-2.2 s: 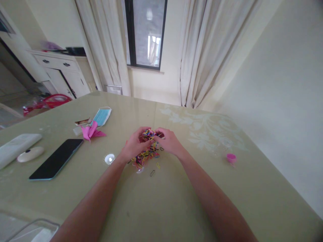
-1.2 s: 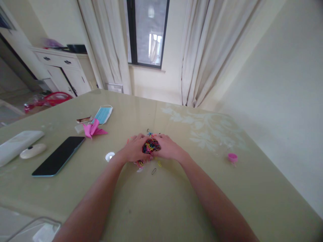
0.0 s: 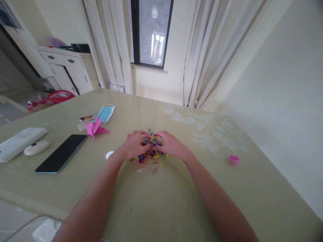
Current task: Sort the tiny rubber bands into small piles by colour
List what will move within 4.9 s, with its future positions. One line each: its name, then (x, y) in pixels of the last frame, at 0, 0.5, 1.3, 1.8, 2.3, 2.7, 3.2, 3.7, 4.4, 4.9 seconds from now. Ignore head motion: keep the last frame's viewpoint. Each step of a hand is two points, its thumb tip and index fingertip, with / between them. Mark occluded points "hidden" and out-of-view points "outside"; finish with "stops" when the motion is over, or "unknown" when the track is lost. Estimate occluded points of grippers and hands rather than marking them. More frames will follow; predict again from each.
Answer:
pile of multicoloured rubber bands: (151, 149) (153, 147) (153, 147) (150, 149) (150, 143) (149, 144) (145, 142) (145, 146) stops
left hand: (150, 147)/(152, 138) (151, 143)/(155, 138) (153, 137)/(155, 129) (150, 137)/(152, 135) (165, 151)/(165, 143) (157, 143)/(159, 139) (160, 149)/(160, 149) (176, 158)/(177, 154) (180, 158)/(178, 157) (180, 157)/(178, 157)
right hand: (156, 148)/(152, 138) (157, 142)/(152, 138) (159, 132)/(153, 130) (154, 139)/(148, 137) (171, 154)/(172, 154) (175, 169)/(172, 169) (175, 159)/(175, 161) (177, 156)/(177, 158) (180, 161)/(180, 159) (182, 159)/(179, 158)

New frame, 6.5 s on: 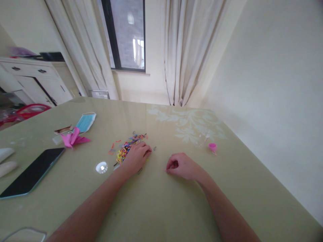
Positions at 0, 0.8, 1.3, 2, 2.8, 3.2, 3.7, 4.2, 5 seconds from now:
yellow rubber band: hidden (161, 152) (163, 153) (164, 152) (168, 144) (168, 147) stops
yellow rubber band: hidden hidden hidden hidden hidden (153, 150) (158, 152) (162, 155) (163, 153)
left hand: (149, 151)/(151, 153) (160, 153)/(161, 151) (161, 155)/(162, 152) (156, 150)/(158, 147) (148, 157)/(149, 159) (156, 144)/(155, 144) (157, 148)/(156, 150) (162, 153)/(160, 154) (163, 154)/(160, 155)
right hand: (169, 171)/(168, 171) (160, 159)/(162, 153) (166, 154)/(163, 153) (170, 154)/(166, 153) (170, 144)/(169, 145) (172, 146)/(170, 146) (167, 146)/(167, 143) (164, 157)/(162, 154) (165, 156)/(163, 153)

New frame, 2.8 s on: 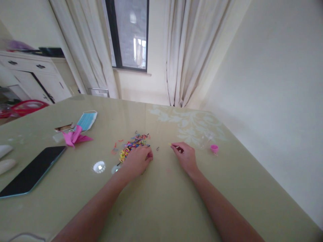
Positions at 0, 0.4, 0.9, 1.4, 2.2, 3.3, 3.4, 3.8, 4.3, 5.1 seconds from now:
yellow rubber band: hidden (156, 150) (163, 152) (166, 154) (169, 152) (170, 153) (174, 151) (176, 145) (171, 149) (171, 149)
left hand: (150, 157)/(151, 159) (159, 145)/(158, 145) (162, 149)/(160, 150) (166, 154)/(163, 155) (168, 154)/(164, 155) (165, 151)/(164, 154) (161, 147)/(161, 150) (149, 149)/(152, 148) (147, 144)/(148, 146) (153, 152)/(157, 153)
right hand: (172, 145)/(170, 146) (174, 147)/(171, 147) (170, 147)/(170, 143) (168, 158)/(166, 154) (169, 157)/(168, 153) (173, 155)/(172, 156) (177, 151)/(176, 152) (177, 143)/(176, 145) (173, 149)/(171, 150) (174, 147)/(172, 147)

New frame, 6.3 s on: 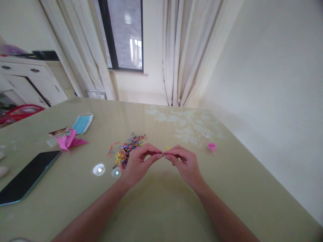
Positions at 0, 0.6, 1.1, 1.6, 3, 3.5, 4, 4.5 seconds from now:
black rubber band: hidden hidden hidden hidden hidden (157, 148) (162, 154) (164, 154)
left hand: (162, 155)/(161, 154) (163, 156)/(163, 153) (163, 155)/(162, 155) (151, 154)/(152, 150) (149, 145)/(150, 144) (154, 149)/(156, 149) (160, 155)/(162, 155) (161, 156)/(163, 154)

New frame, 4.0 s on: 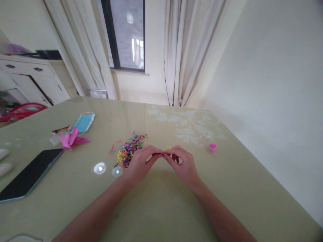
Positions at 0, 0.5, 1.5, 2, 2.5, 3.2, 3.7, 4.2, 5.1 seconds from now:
blue rubber band: hidden hidden hidden hidden hidden hidden (157, 152) (162, 154) (163, 155)
left hand: (161, 155)/(163, 154) (162, 155)/(164, 154) (161, 154)/(161, 157) (149, 153)/(150, 151) (148, 149)/(148, 151) (148, 146)/(147, 149) (156, 147)/(155, 150) (161, 150)/(159, 154) (162, 153)/(161, 153)
right hand: (164, 155)/(162, 154) (168, 153)/(166, 153) (171, 154)/(169, 160) (171, 152)/(170, 153) (170, 156)/(168, 157) (168, 158)/(166, 155) (162, 157)/(161, 153) (163, 157)/(163, 156) (162, 157)/(161, 156)

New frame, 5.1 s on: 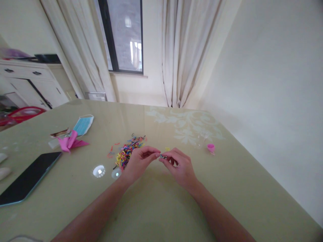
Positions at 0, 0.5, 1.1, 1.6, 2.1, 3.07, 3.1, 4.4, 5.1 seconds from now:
blue rubber band: (161, 156) (161, 154) (174, 145) (179, 149) (181, 151) (181, 151) (181, 151) (181, 151) hidden
orange rubber band: hidden hidden hidden hidden (156, 150) (170, 152) (169, 152) (179, 168) (179, 169)
blue rubber band: hidden hidden hidden hidden hidden hidden hidden (149, 145) (158, 152)
left hand: (161, 154)/(160, 154) (160, 154)/(160, 154) (151, 146)/(152, 148) (147, 154)/(148, 155) (154, 149)/(155, 151) (145, 150)/(146, 147) (145, 151)/(146, 147) (147, 146)/(148, 145) (155, 150)/(158, 151)
right hand: (161, 158)/(160, 157) (164, 156)/(161, 156) (176, 146)/(176, 148) (182, 150)/(180, 151) (180, 149)/(178, 148) (172, 153)/(172, 152) (173, 153)/(173, 153) (181, 166)/(180, 168) (177, 156)/(176, 155)

